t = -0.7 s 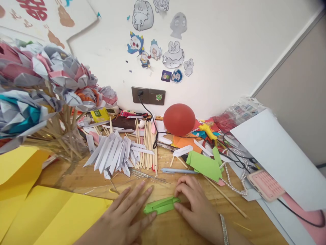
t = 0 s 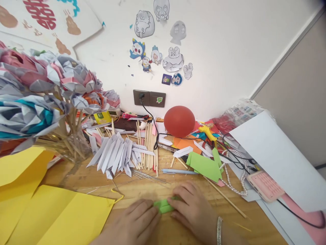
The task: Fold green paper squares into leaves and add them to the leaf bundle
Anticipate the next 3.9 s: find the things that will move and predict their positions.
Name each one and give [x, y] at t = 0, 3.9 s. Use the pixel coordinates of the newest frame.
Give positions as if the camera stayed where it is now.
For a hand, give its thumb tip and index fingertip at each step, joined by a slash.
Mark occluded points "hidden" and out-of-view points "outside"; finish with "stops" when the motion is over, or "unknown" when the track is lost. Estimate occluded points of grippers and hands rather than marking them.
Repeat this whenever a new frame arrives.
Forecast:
folded green paper leaf: [163, 206] [114, 153]
right hand: [171, 209]/[167, 203] [188, 190]/[183, 191]

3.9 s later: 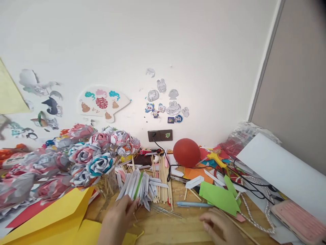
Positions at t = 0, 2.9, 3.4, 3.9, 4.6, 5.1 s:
right hand: [204, 223]/[200, 224] outside outside outside [195, 244]/outside [195, 244]/outside

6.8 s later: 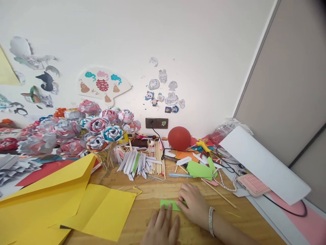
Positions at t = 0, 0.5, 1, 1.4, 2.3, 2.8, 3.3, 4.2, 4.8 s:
folded green paper leaf: [172, 205] [174, 204] [174, 204] [175, 205] [178, 210] [168, 203] [176, 235] [176, 213] [186, 231]
left hand: [178, 241]/[178, 217] [179, 238]/[177, 216] [178, 240]/[178, 216] [176, 238]/[178, 217] [165, 211]/[170, 206] [172, 204]/[167, 217] [179, 215]/[172, 224] [166, 196]/[161, 209] [176, 214]/[171, 226]
right hand: [180, 201]/[182, 204] [181, 203]/[183, 206] [177, 206]/[183, 206] [181, 210]/[186, 200] [189, 217]/[188, 203] [184, 200]/[179, 197] [173, 233]/[186, 234] [180, 214]/[183, 225] [173, 231]/[183, 241]

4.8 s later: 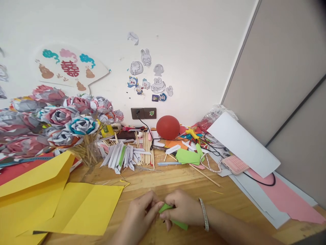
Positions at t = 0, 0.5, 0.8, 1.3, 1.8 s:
left hand: [162, 202]/[158, 213] [162, 205]/[154, 216] [163, 207]/[157, 220] [163, 208]/[153, 216] [167, 213]/[155, 225]
right hand: [160, 218]/[169, 225] [161, 218]/[167, 228] [162, 221]/[169, 232] [162, 222]/[167, 232] [162, 227]/[168, 237]

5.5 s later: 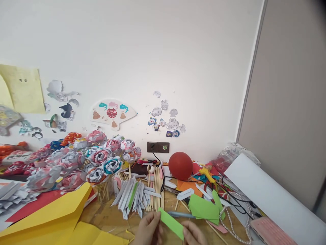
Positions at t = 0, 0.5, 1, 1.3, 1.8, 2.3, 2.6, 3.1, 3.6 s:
folded green paper leaf: [171, 224] [171, 230] [171, 236] [171, 240] [170, 238] [170, 236] [170, 236] [169, 230] [168, 238]

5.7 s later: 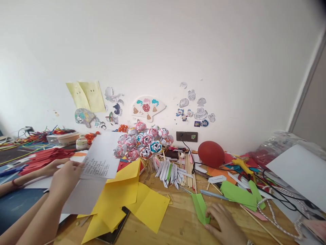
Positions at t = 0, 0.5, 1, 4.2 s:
folded green paper leaf: [200, 208] [201, 207] [211, 218] [204, 211]
white sheet with handwriting: [101, 157] [155, 170] [210, 185] [259, 186]
blank white paper strip: [84, 196] [121, 187] stops
right hand: [209, 225]/[208, 222] [208, 224]/[207, 220] [244, 186]/[225, 182] unknown

